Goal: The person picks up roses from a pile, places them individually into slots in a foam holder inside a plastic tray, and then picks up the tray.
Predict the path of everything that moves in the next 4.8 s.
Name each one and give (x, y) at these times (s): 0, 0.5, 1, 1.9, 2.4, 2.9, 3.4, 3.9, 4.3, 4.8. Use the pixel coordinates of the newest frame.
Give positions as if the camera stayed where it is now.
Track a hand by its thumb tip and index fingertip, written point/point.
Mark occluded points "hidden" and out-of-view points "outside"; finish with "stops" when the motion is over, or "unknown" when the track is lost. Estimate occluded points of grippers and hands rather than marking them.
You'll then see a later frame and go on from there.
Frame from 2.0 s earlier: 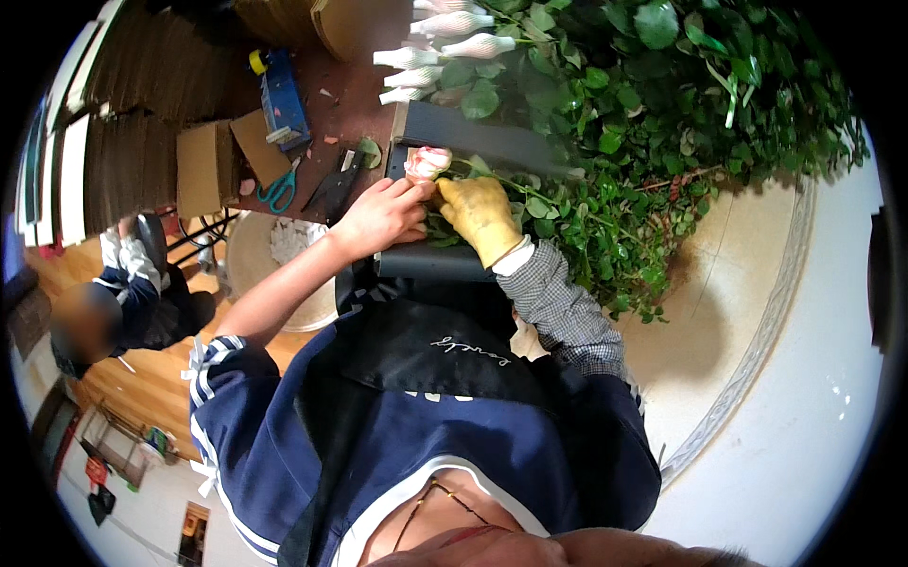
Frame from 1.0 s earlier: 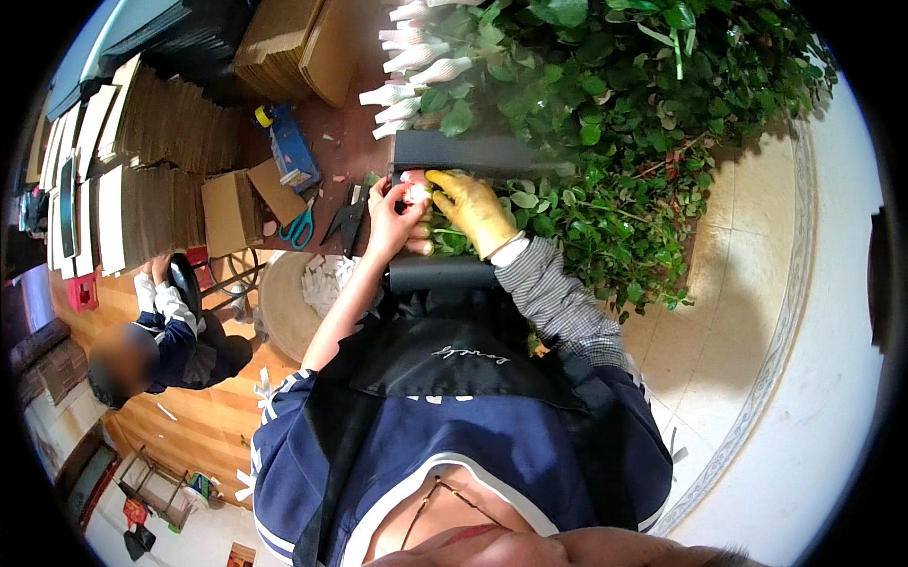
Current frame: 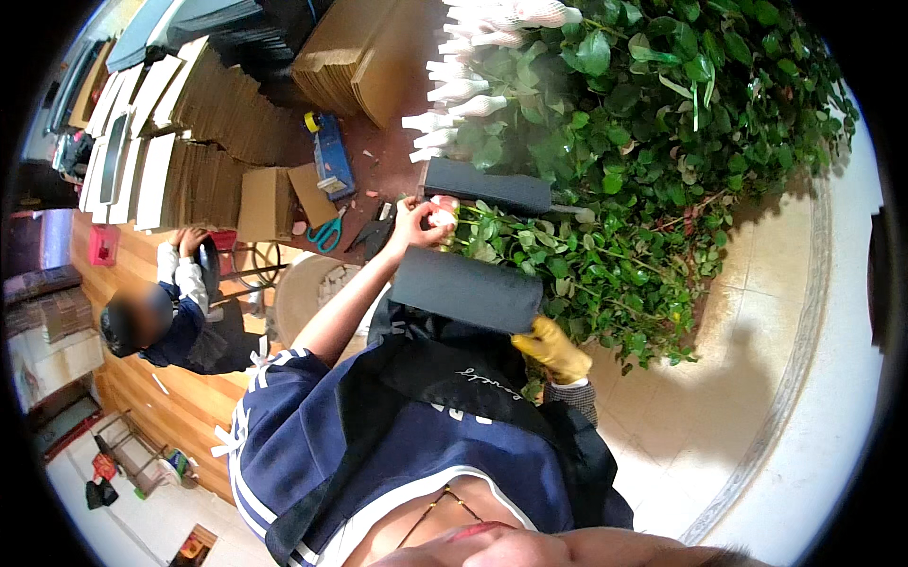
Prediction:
black corrugated wrapping sheet: (465, 283) (464, 255) (466, 251) (477, 194) (504, 241) stops
small brown cardboard piece: (312, 196) (315, 187) (316, 212) (450, 220) (444, 228) (451, 224) (453, 224) stops
pink rose with leafy stem: hidden hidden hidden hidden hidden (702, 41) (863, 372) (513, 275) (516, 274) (522, 274)
left hand: (450, 229)/(435, 210) (335, 209)/(326, 212) (321, 228)/(313, 235) (456, 267)/(439, 243) (447, 291)/(445, 253) (452, 286)/(449, 257) (465, 291)/(457, 256) (437, 264)/(450, 254) (438, 273)/(449, 260) (441, 275)/(454, 259)
right hand: (515, 339)/(509, 309) (469, 251)/(460, 207) (468, 252)/(459, 209) (453, 236)/(455, 213) (725, 51)/(738, 21) (738, 55)/(743, 50) (861, 354)/(865, 345) (550, 290)/(546, 271) (718, 119)/(726, 89) (708, 104)/(709, 88)

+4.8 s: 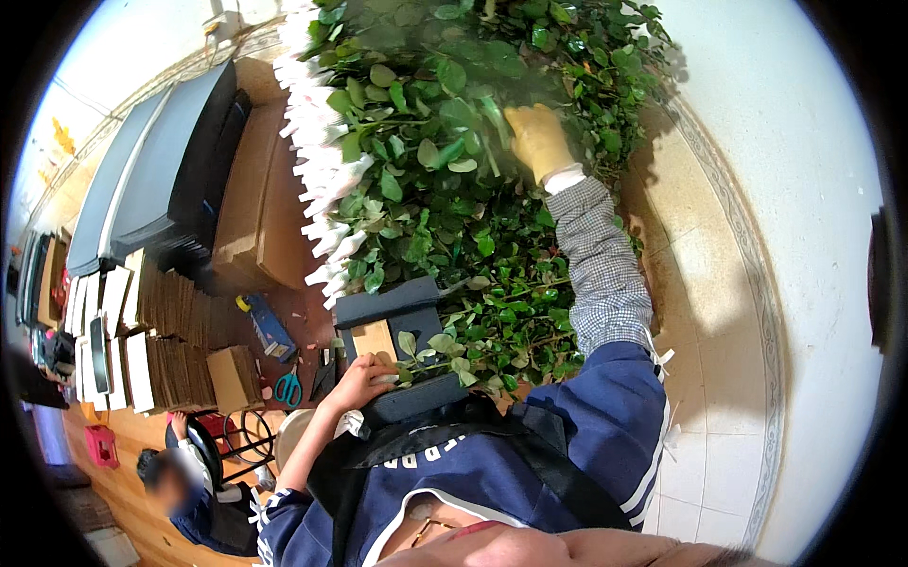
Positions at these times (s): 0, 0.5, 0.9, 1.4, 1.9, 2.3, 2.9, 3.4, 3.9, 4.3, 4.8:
pink rose with leafy stem: hidden (454, 143) (440, 158) (501, 253) (458, 250) (459, 350) (454, 358) (453, 355) hidden hidden hidden
pink rose with leafy stem: hidden hidden hidden hidden hidden hidden (460, 147) (414, 186) (461, 329) (460, 340) (456, 347)
white mesh bud sleeve: hidden (350, 175) (295, 183) (401, 311) (291, 293) hidden hidden hidden hidden hidden hidden
white mesh bud sleeve: hidden hidden hidden hidden hidden (360, 166) (360, 166) (264, 185) (367, 331) (376, 347) hidden
left hand: (390, 389)/(394, 372) (392, 383)/(393, 369) (392, 379)/(394, 366) (390, 379)/(385, 370) (387, 378)/(383, 372) (381, 380)/(378, 362) (378, 381)/(375, 346) (386, 384)/(369, 352) (386, 384)/(381, 360) (378, 380)/(379, 360) (377, 380)/(372, 364)
right hand: (517, 131)/(512, 117) (506, 126)/(498, 112) (508, 151)/(499, 141) (565, 210)/(553, 210) (520, 228)/(518, 231) (506, 350)/(507, 347) (513, 145)/(507, 118) (474, 199)/(467, 180) (515, 322)/(508, 318) (505, 339)/(497, 336) (504, 144)/(500, 117)

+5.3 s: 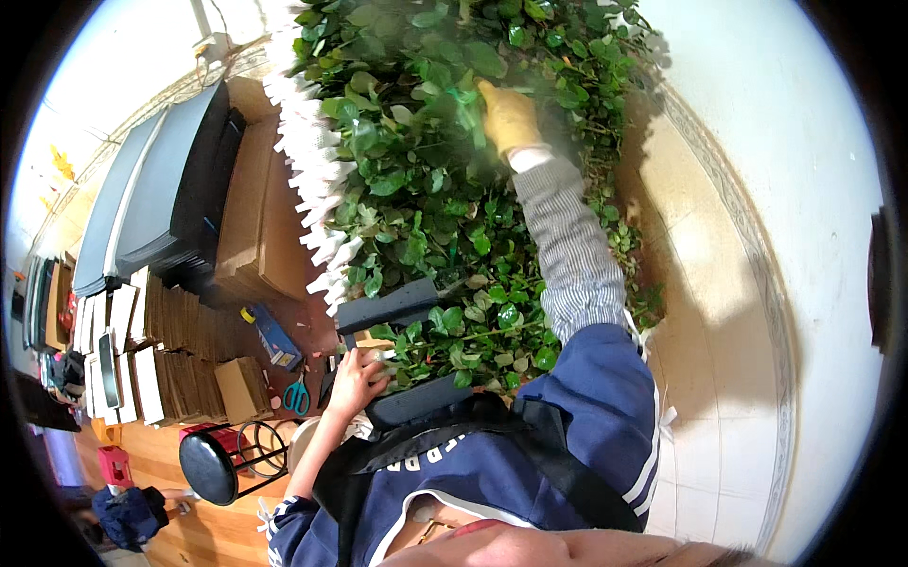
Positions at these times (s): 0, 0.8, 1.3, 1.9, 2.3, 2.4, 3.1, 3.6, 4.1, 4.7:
pink rose with leafy stem: (447, 120) (731, 244) (470, 302) (459, 331) (462, 331) (457, 332) (460, 329) (454, 324) (451, 326) (465, 325)
left hand: (384, 381)/(377, 367) (385, 381)/(381, 347) (395, 377)/(387, 346) (383, 383)/(375, 351) stops
right hand: (496, 116)/(486, 89) (751, 249)/(757, 237) (532, 287)/(512, 278) (500, 330)/(491, 322) (503, 305)/(493, 280) (504, 241)/(499, 213) (489, 110)/(488, 102) (536, 2)/outside (554, 14)/(557, 4) (666, 17)/(669, 3)

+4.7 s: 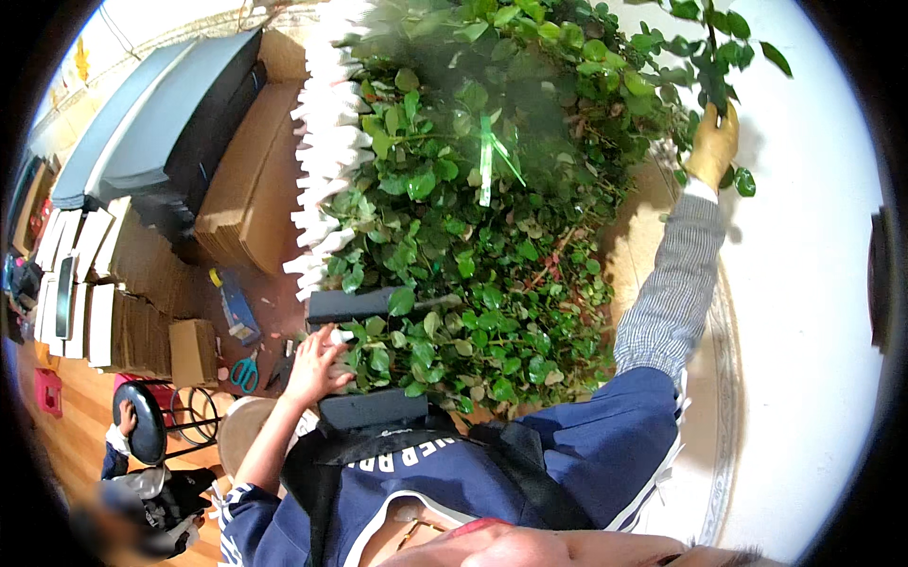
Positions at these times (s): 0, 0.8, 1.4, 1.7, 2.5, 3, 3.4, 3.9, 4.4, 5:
pink rose with leafy stem: (702, 50) (478, 195) (482, 251) (454, 315) (438, 349) (410, 338) (410, 338) (410, 338) (410, 338) (417, 327)
white mesh bud sleeve: hidden hidden hidden hidden hidden (350, 385) (297, 385) hidden hidden hidden
white mesh bud sleeve: hidden hidden hidden hidden hidden (334, 368) (334, 368) (308, 356) hidden hidden
white mesh bud sleeve: hidden hidden hidden hidden hidden (337, 349) (337, 349) (334, 347) (331, 346) (313, 368)
left hand: (347, 379)/(343, 347) (350, 373)/(348, 342) (354, 373)/(351, 341) (351, 377)/(349, 346) (345, 376)/(339, 347) (332, 382)/(329, 387) (287, 375)/(292, 380) (297, 360)/(302, 367) (352, 349)/(337, 353) (313, 352)/(312, 354)
right hand: (710, 100)/(717, 88) (566, 251)/(577, 234) (617, 292)/(619, 271) (556, 339)/(554, 329) (544, 356)/(547, 338) (380, 386)/(375, 378) (376, 386)/(378, 377) (377, 365)/(377, 357) (375, 360)/(390, 352) (371, 349)/(378, 343)

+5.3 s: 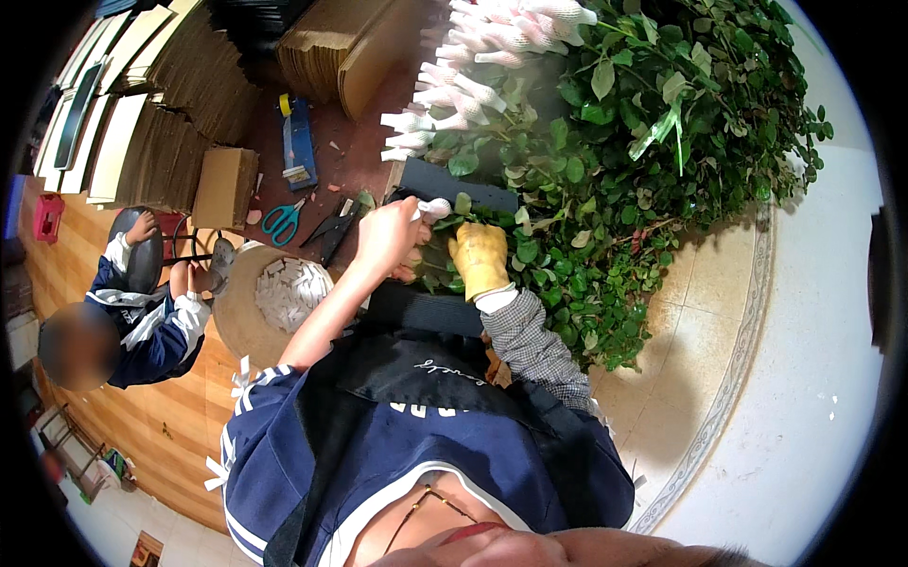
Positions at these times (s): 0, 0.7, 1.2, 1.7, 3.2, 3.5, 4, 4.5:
white mesh bud sleeve: (431, 208) (344, 232) hidden hidden hidden hidden hidden hidden
white mesh bud sleeve: (425, 207) (425, 207) (428, 210) (195, 322) hidden hidden hidden hidden
left hand: (420, 216)/(413, 212) (345, 209)/(340, 209) (422, 212)/(411, 211) (231, 308)/(200, 310) (334, 245)/(329, 226) (374, 237)/(376, 223) (408, 277)/(409, 266) (406, 249)/(405, 241)
right hand: (449, 239)/(464, 241) (455, 229)/(463, 219) (455, 223)/(464, 219) (453, 218)/(460, 212) (470, 268)/(469, 226) (427, 270)/(422, 239) (416, 273)/(426, 264) (423, 242)/(427, 238)

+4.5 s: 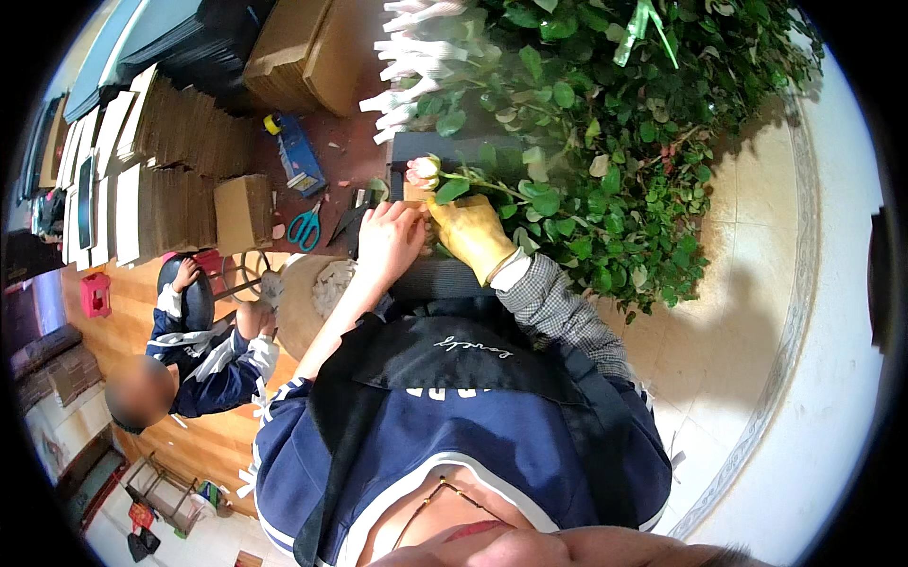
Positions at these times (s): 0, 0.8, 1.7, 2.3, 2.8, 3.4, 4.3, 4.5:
small brown cardboard piece: hidden hidden hidden hidden hidden hidden (249, 193) (412, 218)
left hand: (421, 223)/(418, 215) (428, 204)/(401, 171) (435, 202)/(421, 186) (396, 209)/(405, 201) (388, 218)/(396, 214) (334, 230)/(335, 223) (265, 210)/(213, 194) (405, 239)/(377, 189)
right hand: (439, 211)/(442, 207) (445, 196)/(451, 193) (448, 185)/(447, 171) (448, 197)/(448, 179) (444, 197)/(445, 176) (442, 195)/(442, 176) (461, 215)/(458, 191) (435, 238)/(429, 216)

